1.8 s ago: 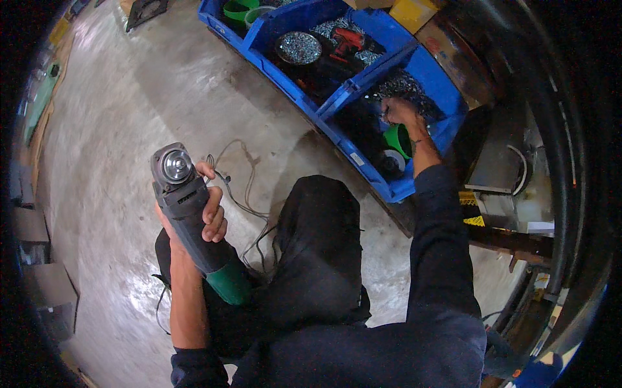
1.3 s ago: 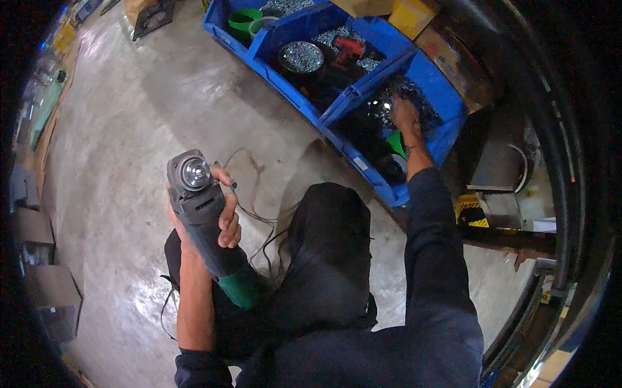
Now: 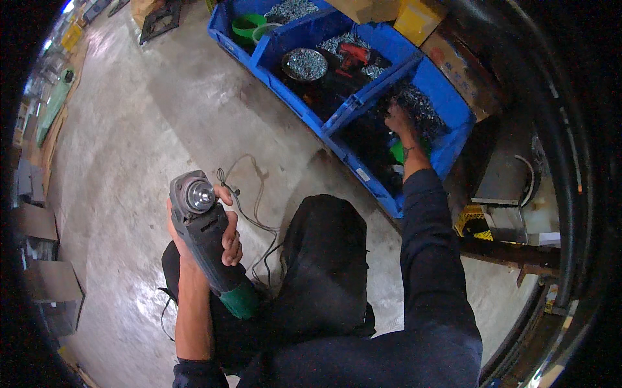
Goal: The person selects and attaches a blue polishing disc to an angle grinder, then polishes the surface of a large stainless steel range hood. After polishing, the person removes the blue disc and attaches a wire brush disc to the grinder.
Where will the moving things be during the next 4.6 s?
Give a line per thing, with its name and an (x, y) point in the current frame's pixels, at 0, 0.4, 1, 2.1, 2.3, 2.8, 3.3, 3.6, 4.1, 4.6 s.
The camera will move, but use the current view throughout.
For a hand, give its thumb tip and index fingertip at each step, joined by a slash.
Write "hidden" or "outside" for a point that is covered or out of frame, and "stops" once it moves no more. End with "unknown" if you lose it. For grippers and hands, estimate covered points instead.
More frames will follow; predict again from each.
green and black angle grinder: (211, 247) (202, 255) (211, 248) (202, 247) (206, 243) (202, 242) (195, 248) (205, 242) (221, 240) (219, 236)
blue and grey polishing disc: hidden hidden hidden hidden hidden hidden (362, 143) (404, 119) (216, 173) (183, 168)
left hand: (168, 192)/(225, 198) (161, 199)/(217, 202) (169, 190)/(225, 196) (163, 192)/(213, 194) (168, 186)/(220, 192) (162, 188)/(217, 189) (156, 197)/(205, 197) (164, 189)/(218, 186) (174, 179)/(216, 171) (178, 187)/(218, 186)
right hand: (382, 113)/(387, 102) (373, 119)/(377, 112) (362, 136)/(368, 126) (356, 136)/(364, 126) (368, 137)/(378, 128) (364, 136)/(375, 126) (348, 135)/(352, 130) (408, 119)/(407, 114) (224, 173)/(227, 155) (188, 163)/(194, 156)

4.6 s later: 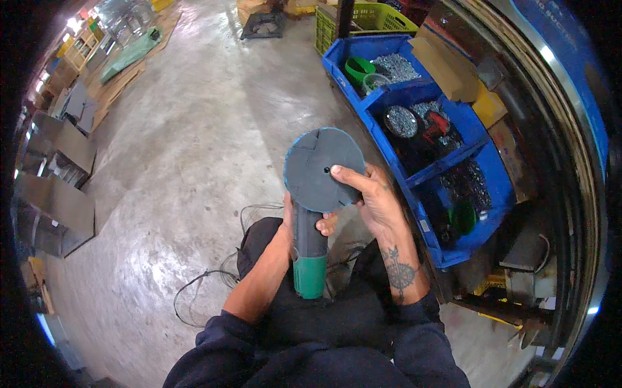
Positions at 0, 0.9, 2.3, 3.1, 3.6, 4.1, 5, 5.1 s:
green and black angle grinder: (310, 236) (313, 235) (309, 230) (311, 232) (315, 234) (315, 236) (335, 237) (336, 234)
blue and grey polishing disc: (325, 170) (325, 168) (310, 165) (319, 170) (323, 171) (328, 175) (371, 185) (371, 181)
small metal lock nut: hidden hidden (316, 161) (328, 169) (332, 169) (340, 172) hidden hidden
left hand: (287, 182)/(329, 195) (297, 174)/(333, 195) (286, 174)/(324, 188) (294, 175)/(331, 193) (298, 176)/(333, 192) (298, 176)/(336, 193) (319, 184)/(353, 196) (320, 185)/(353, 196)
right hand: (337, 169)/(333, 165) (335, 166)/(330, 161) (331, 179)/(320, 162) (338, 169)/(335, 151) (340, 167)/(343, 161) (353, 160)/(363, 158) (380, 190)/(373, 174) (382, 188)/(375, 173)

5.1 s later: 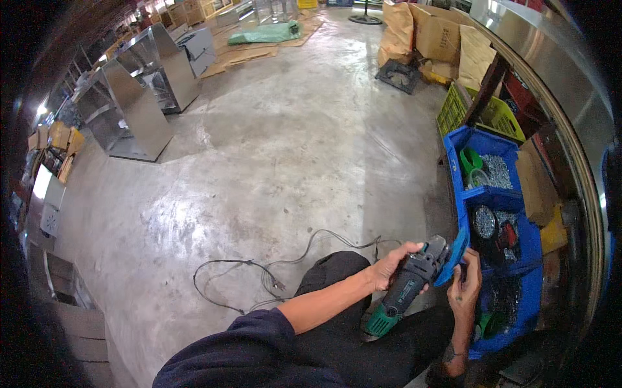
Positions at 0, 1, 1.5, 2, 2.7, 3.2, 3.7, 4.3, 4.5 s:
green and black angle grinder: (407, 286) (409, 293) (406, 295) (401, 291) (411, 290) (413, 253) (429, 259) (424, 262) (416, 268)
blue and grey polishing disc: (452, 256) (458, 269) (458, 278) (450, 272) (462, 271) (418, 209) (432, 215) (425, 219) (422, 223)
black power cord with plug: (254, 263) (254, 263) (254, 263) (254, 263) (254, 263) (254, 263) (251, 268) (248, 280) (221, 284)
left hand: (418, 242)/(435, 262) (430, 251)/(443, 262) (428, 251)/(442, 271) (420, 250)/(432, 258) (434, 245)/(440, 265) (399, 222)/(394, 216) (240, 270)/(241, 261) (226, 286)/(222, 283) (195, 244)/(189, 242)
right hand: (457, 265)/(458, 252) (459, 262)/(464, 247) (486, 236)/(471, 239) (470, 223)/(459, 248) (470, 247)/(454, 251) (401, 260)/(410, 246) (417, 269)/(424, 256) (410, 274)/(422, 256) (402, 276)/(414, 258)

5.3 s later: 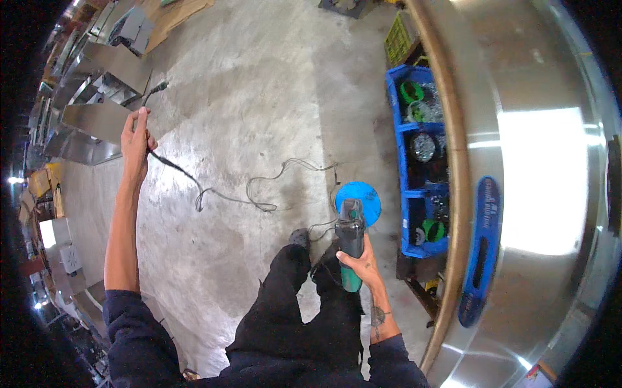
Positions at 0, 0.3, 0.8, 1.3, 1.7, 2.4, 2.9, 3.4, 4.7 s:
green and black angle grinder: (350, 242) (419, 291) (495, 237) (494, 78) (528, 4) outside outside (182, 137) (220, 139)
blue and grey polishing disc: (357, 205) (438, 220) (524, 129) (502, 24) hidden hidden hidden (265, 185) (292, 178)
black power cord with plug: (194, 184) (126, 178) (68, 117) hidden hidden outside (385, 26) (364, 31) (365, 43)
left hand: (145, 112)/(151, 116) (53, 140)/(65, 128) (39, 90)/(50, 78) unknown
right hand: (337, 253)/(351, 231) (395, 310)/(406, 277) (464, 237)/(478, 209) (465, 67)/(475, 64) unknown

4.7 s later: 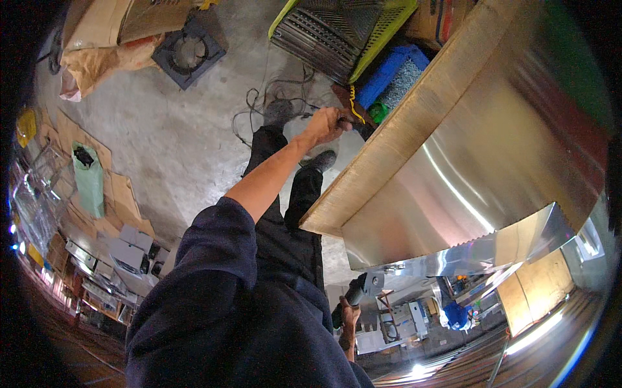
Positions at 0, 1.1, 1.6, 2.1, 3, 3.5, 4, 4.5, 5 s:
green and black angle grinder: (351, 298) (382, 303) (419, 359) (437, 371) (511, 326) hidden hidden hidden hidden
blue and grey polishing disc: (375, 281) (416, 309) (446, 376) (469, 381) (549, 332) hidden hidden hidden hidden
black power cord with plug: (282, 105) (326, 232) (326, 232) (402, 285) (446, 204) (408, 145) (424, 194) (441, 182) (446, 163)
left hand: (349, 126)/(350, 119) (253, 194)/(249, 184) (376, 360)/(397, 344) (401, 361)/(429, 359) (444, 295)/(468, 284) (288, 251)/(285, 241) (349, 258)/(342, 243) (363, 210)/(352, 207) (356, 203)/(346, 205)
right hand: (342, 296)/(344, 299) (378, 301)/(379, 297) (413, 371)/(427, 354) (440, 377)/(455, 364) (519, 333)/(526, 319) unknown

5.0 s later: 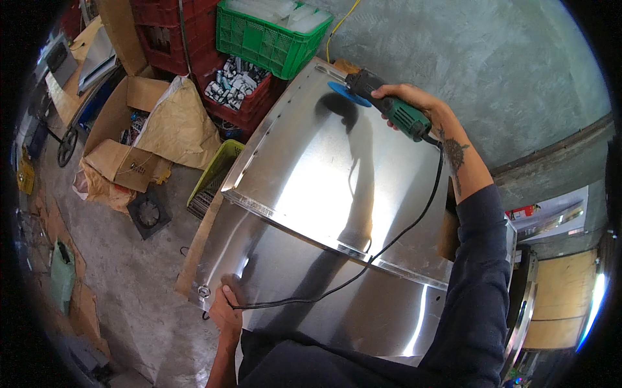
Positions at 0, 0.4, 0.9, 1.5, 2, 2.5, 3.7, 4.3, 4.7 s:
green and black angle grinder: (391, 105) (383, 91) (373, 86) (375, 86) (390, 95) (412, 112) (476, 175) (507, 215) (514, 227)
blue and grey polishing disc: (349, 94) (340, 83) (333, 80) (336, 79) (351, 86) (375, 104) (457, 168) (491, 204) (499, 218)
black power cord with plug: (350, 281) (350, 272) (347, 272) (346, 273) (347, 265) (347, 264) (365, 276) (397, 290) (412, 288)
left hand: (226, 287)/(226, 295) (227, 288)/(227, 295) (226, 289)/(227, 297) (225, 289)/(227, 297) (226, 289)/(226, 297) (236, 298)/(235, 306) (316, 340)/(310, 345) (355, 351)/(348, 355) (390, 308)/(383, 311)
right hand: (374, 93)/(381, 105) (365, 78)/(373, 93) (356, 73)/(365, 89) (356, 73)/(365, 88) (375, 82)/(383, 98) (400, 100)/(403, 115) (470, 166)/(469, 174) (505, 210)/(500, 213) (512, 220)/(507, 223)

